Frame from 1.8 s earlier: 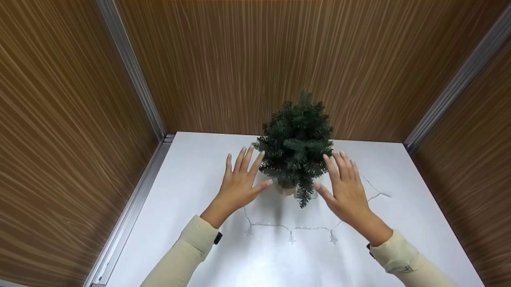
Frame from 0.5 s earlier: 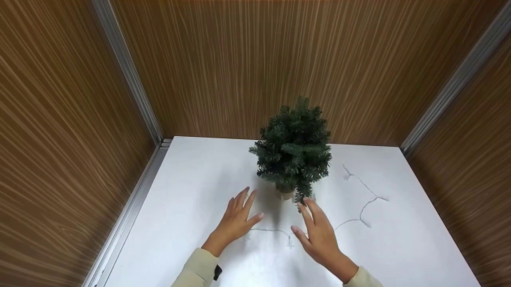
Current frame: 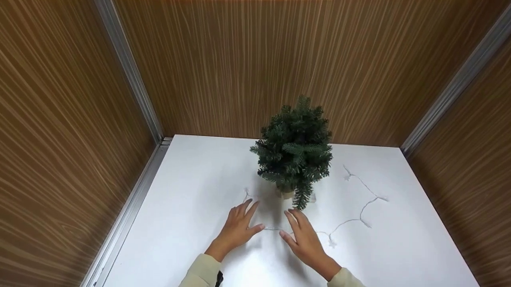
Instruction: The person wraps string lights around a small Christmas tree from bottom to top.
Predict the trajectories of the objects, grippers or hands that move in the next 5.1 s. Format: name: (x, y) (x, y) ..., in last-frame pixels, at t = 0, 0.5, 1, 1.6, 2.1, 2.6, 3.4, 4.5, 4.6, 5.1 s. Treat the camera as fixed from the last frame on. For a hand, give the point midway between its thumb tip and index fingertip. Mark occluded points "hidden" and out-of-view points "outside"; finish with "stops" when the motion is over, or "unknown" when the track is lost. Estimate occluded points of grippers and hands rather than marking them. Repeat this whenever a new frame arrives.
white star string lights: (327, 234) (327, 234) (327, 234) (331, 234) (333, 231) (330, 227) (333, 226) (323, 216) (326, 216) (328, 209)
left hand: (265, 211) (266, 215) (267, 224) (264, 227) (264, 229) (266, 227) (275, 222) (268, 212) (267, 211) (264, 200)
right hand: (286, 219) (284, 221) (280, 224) (281, 230) (283, 229) (286, 229) (290, 221) (315, 206) (316, 204) (323, 203)

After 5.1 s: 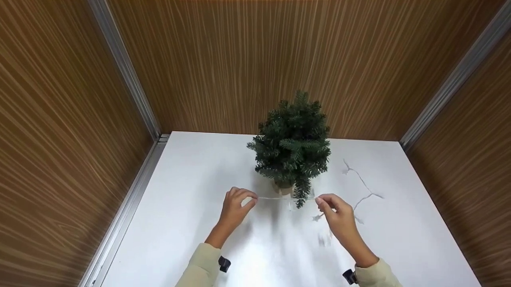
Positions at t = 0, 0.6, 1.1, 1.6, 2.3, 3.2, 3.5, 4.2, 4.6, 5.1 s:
white star string lights: (318, 216) (311, 200) (312, 196) (315, 196) (322, 199) (323, 192) (327, 193) (329, 192) (335, 192) (350, 192)
left hand: (262, 197) (259, 174) (262, 167) (265, 165) (266, 165) (315, 185) (329, 188) stops
right hand: (321, 199) (318, 200) (320, 198) (324, 198) (329, 197) (332, 193) (332, 192) (336, 193) (349, 194) (376, 193)

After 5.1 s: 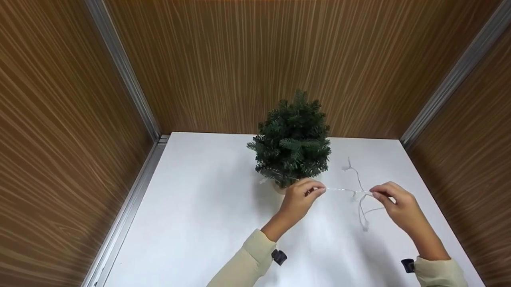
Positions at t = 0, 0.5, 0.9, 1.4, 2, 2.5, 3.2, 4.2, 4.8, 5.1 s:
white star string lights: (351, 191) (356, 186) (360, 186) (361, 188) (360, 190) (355, 193) (350, 194) (360, 203) (368, 181) (370, 176)
left hand: (328, 188) (328, 188) (328, 188) (327, 189) (322, 189) (331, 185) (333, 187) (373, 181) (374, 173) (375, 166)
right hand: (377, 192) (399, 181) (417, 181) (427, 180) (424, 185) (421, 175) (408, 180) (378, 182) (373, 185) (371, 193)

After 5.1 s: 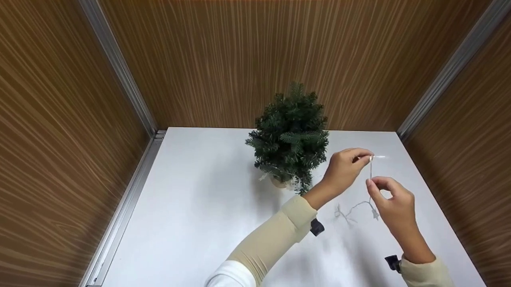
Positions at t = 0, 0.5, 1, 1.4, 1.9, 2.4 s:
white star string lights: (370, 165) (370, 156) (374, 144) (375, 136) (374, 131) (369, 124)
left hand: (375, 154) (374, 138) (379, 124) (379, 114) (376, 105) (370, 93)
right hand: (372, 181) (373, 187) (382, 183) (383, 179) stops

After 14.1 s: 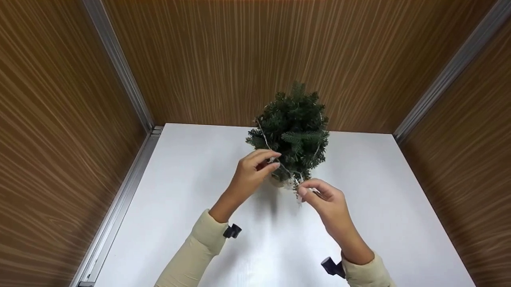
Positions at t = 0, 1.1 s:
white star string lights: (275, 159) (288, 155)
right hand: (303, 189) (325, 157)

